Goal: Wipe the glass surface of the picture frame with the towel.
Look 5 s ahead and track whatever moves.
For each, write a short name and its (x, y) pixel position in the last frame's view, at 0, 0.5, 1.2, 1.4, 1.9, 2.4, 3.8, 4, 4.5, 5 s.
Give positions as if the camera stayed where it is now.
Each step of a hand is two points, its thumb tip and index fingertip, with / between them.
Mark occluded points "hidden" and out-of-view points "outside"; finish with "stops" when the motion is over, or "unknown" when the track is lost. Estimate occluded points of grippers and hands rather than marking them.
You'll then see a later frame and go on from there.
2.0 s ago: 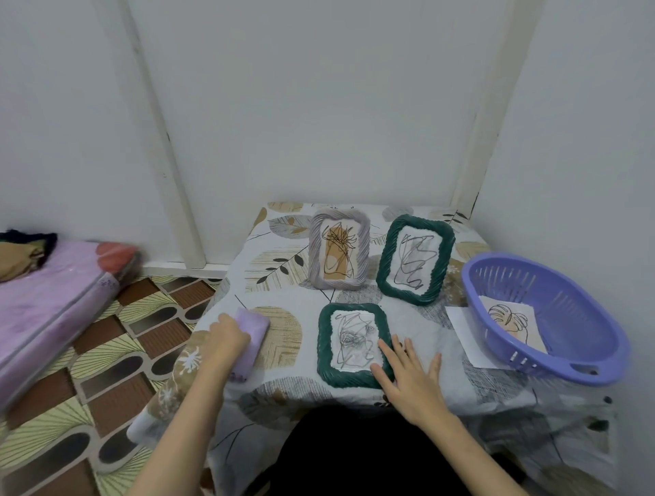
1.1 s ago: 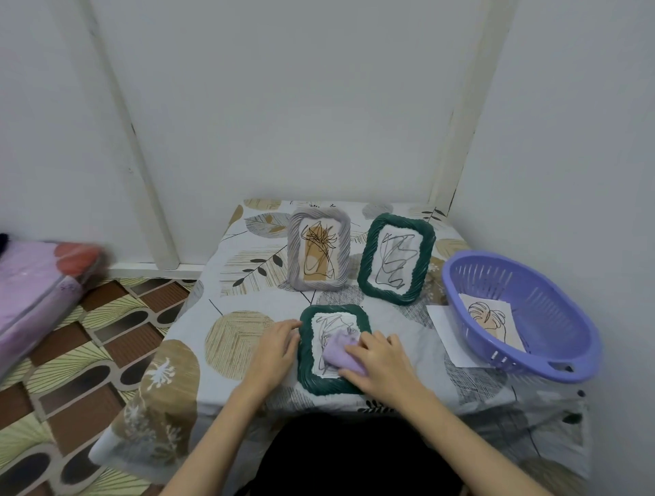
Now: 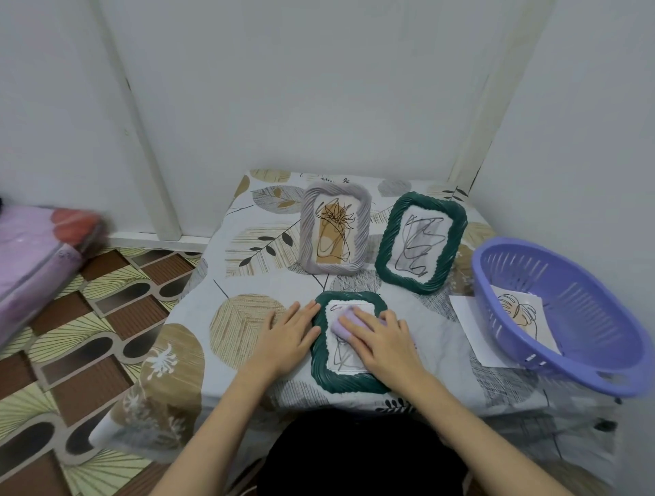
lilac folded towel: (348, 325) (349, 310) (346, 319) (358, 312) (344, 330) (348, 359) (362, 347) (359, 361) (366, 356) (377, 374)
left hand: (319, 324)/(320, 300) (319, 326)/(318, 299) (319, 326)/(318, 300) (319, 326)/(318, 299) (318, 326)/(318, 300) (319, 327)/(319, 300) (341, 394)/(321, 313) stops
right hand: (346, 330)/(342, 318) (346, 319)/(341, 309) (339, 324)/(334, 317) (354, 317)/(350, 303) (342, 340)/(336, 337) (338, 373)/(335, 367) (360, 351)/(354, 351) (361, 368)/(353, 343) (367, 358)/(360, 346) (378, 379)/(365, 367)

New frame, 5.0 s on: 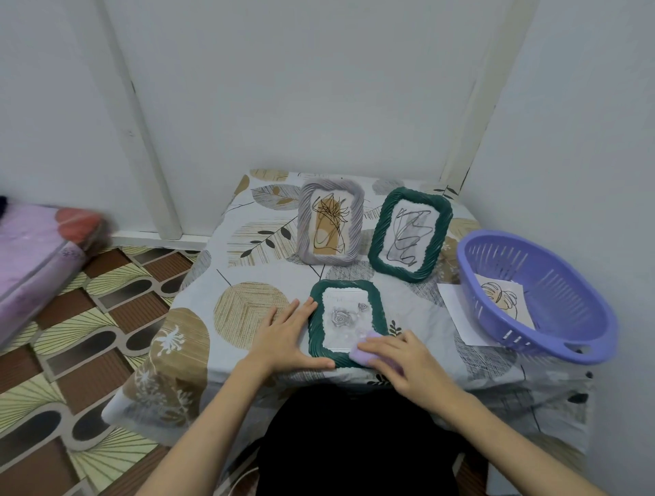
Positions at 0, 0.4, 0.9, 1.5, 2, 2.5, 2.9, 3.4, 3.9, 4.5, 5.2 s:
lilac folded towel: (368, 349) (369, 343) (369, 315) (355, 301) (349, 317) (353, 328) (337, 334) (357, 298) (353, 297) (349, 311) (381, 339)
left hand: (335, 366)/(317, 298) (335, 365)/(317, 298) (335, 363)/(318, 298) (335, 363)/(318, 298) (336, 364)/(318, 298) (335, 364)/(318, 298) (336, 365)/(318, 297) (336, 364)/(318, 296) (336, 364)/(318, 297) (335, 365)/(317, 296) (348, 321)/(323, 284)
right hand: (369, 353)/(358, 344) (371, 355)/(357, 334) (367, 321)/(370, 306) (357, 302)/(354, 294) (353, 315)/(349, 310) (361, 318)/(354, 311) (340, 333)/(332, 322) (362, 293)/(356, 283) (356, 297)/(348, 284) (352, 312)/(344, 300) (395, 327)/(378, 307)

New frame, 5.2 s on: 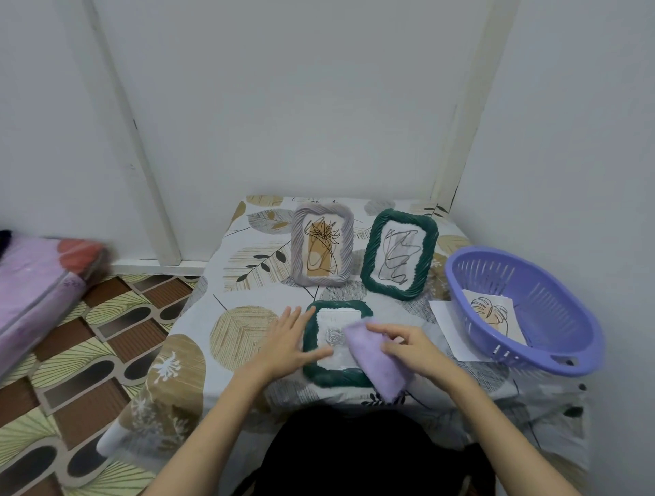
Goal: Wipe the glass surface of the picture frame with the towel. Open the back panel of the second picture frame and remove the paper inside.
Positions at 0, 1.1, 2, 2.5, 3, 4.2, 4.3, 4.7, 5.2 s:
lilac folded towel: (377, 358) (234, 345) stops
green picture frame with rose sketch: (339, 343) (342, 341) (287, 286) (245, 251) stops
gray picture frame: (321, 243) (321, 243) (321, 243) (321, 243) (321, 243) (321, 243) (321, 243) (323, 247) (338, 280)
left hand: (338, 341)/(316, 306) (331, 336)/(314, 316) (266, 274)/(249, 224) (229, 243)/(209, 208) (230, 246)/(208, 215) (247, 235)/(225, 209) (278, 240)/(271, 215) (306, 251)/(295, 221) (336, 286)/(334, 259)
right hand: (387, 346)/(369, 326) (368, 343)/(377, 332) (311, 268)/(316, 230) (265, 236)/(254, 201) (263, 236)/(249, 206) (303, 231)/(305, 194) (338, 237)/(342, 210) (343, 257)/(352, 217) (347, 245)/(356, 219)

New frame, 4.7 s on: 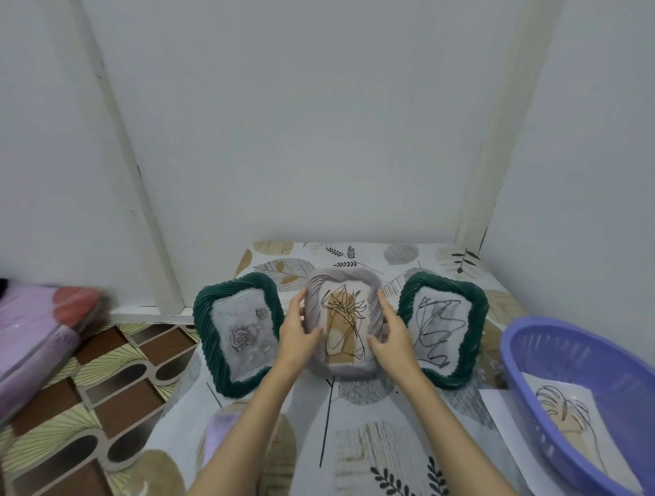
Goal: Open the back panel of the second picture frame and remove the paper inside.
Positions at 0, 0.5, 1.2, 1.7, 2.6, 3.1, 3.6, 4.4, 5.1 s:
gray picture frame: (343, 322) (371, 402) outside outside (393, 490) outside (384, 485) (386, 491) outside
brown cardboard back panel: hidden hidden (401, 490) (393, 493) (387, 480) outside (377, 465) (379, 462) (383, 471)
left hand: (322, 328)/(308, 288) (365, 400)/(362, 365) (368, 417)/(362, 379) (355, 408)/(358, 379) (336, 387)/(352, 384) (362, 444)/(357, 409) outside/(357, 443) outside outside/(344, 479)
right hand: (368, 336)/(378, 285) (383, 354)/(391, 309) (448, 439)/(434, 383) (427, 413)/(419, 391) (424, 408)/(419, 386) outside/(404, 433) outside/(396, 433) outside outside/(424, 483)

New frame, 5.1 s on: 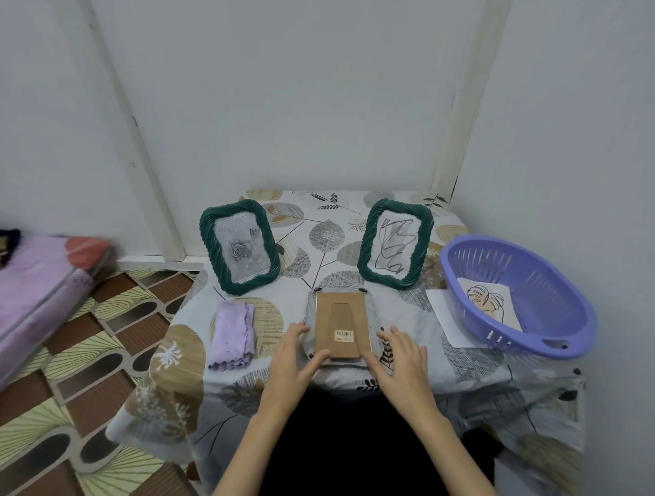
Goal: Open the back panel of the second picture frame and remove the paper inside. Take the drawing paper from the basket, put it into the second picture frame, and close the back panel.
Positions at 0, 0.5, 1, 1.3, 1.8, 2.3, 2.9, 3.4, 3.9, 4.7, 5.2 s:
brown cardboard back panel: (342, 323) (344, 316) (345, 307) (315, 303) (293, 320) (286, 320) stops
paper with orange vase drawing: hidden hidden hidden (352, 324) (352, 324) (352, 324) (351, 323) (354, 319) (425, 291) (416, 298) (466, 313)
purple plastic basket: (518, 296) (518, 296) (518, 296) (518, 296) (518, 296) (518, 296) (518, 296) (518, 296) (518, 296) (519, 293) (544, 284)
left hand: (329, 348)/(315, 331) (351, 346)/(337, 330) (352, 340)/(340, 321) (306, 329)/(296, 302) (278, 333)/(273, 314) (311, 331)/(297, 310) (336, 331)/(325, 321) (340, 324)/(333, 308) (379, 297)/(370, 278) (399, 307)/(396, 275) (455, 324)/(442, 290)
right hand: (367, 352)/(372, 335) (352, 342)/(354, 331) (352, 338)/(357, 329) (359, 324)/(358, 316) (396, 330)/(389, 320) (388, 332)/(383, 319) (363, 332)/(374, 320) (373, 323)/(371, 312) (411, 290)/(413, 272) (464, 311)/(461, 287) (509, 288)/(506, 267)

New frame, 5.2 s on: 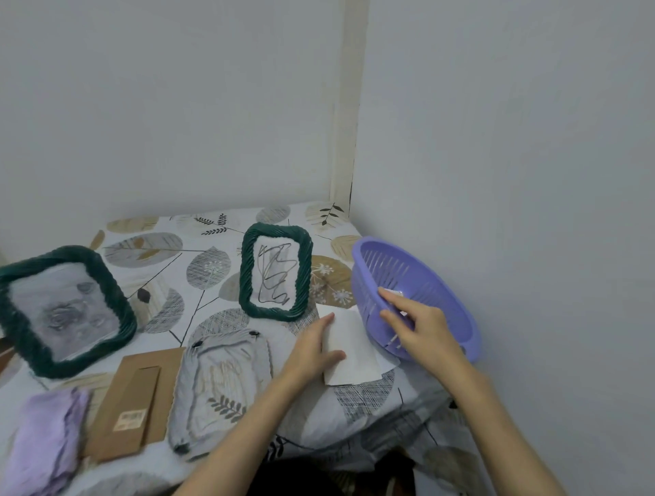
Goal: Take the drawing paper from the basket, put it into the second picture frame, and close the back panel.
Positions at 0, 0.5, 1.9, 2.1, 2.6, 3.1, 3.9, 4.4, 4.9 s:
brown cardboard back panel: (134, 402) (134, 402) (134, 402) (134, 402) (134, 402) (134, 402) (134, 402) (139, 400) (153, 356)
paper with orange vase drawing: (348, 345) (341, 360) stops
paper with leaf drawing: (395, 303) (395, 303) (325, 299) (291, 306) (228, 369) (228, 384) (224, 387) stops
purple plastic basket: (414, 302) (394, 312) stops
left hand: (345, 353)/(331, 315) (309, 298)/(321, 290) (299, 287)/(317, 283) (269, 332)/(255, 294) (196, 394)/(202, 371) (203, 417)/(206, 391) (198, 410)/(192, 378) (153, 400)/(116, 402) (168, 365)/(136, 341)
right hand: (382, 312)/(379, 288) (347, 346)/(341, 318) (332, 310)/(322, 310) (305, 324)/(301, 302) (251, 388)/(244, 366) (251, 400)/(247, 370) (256, 384)/(255, 364) (256, 388)/(262, 368) (212, 363)/(205, 346)

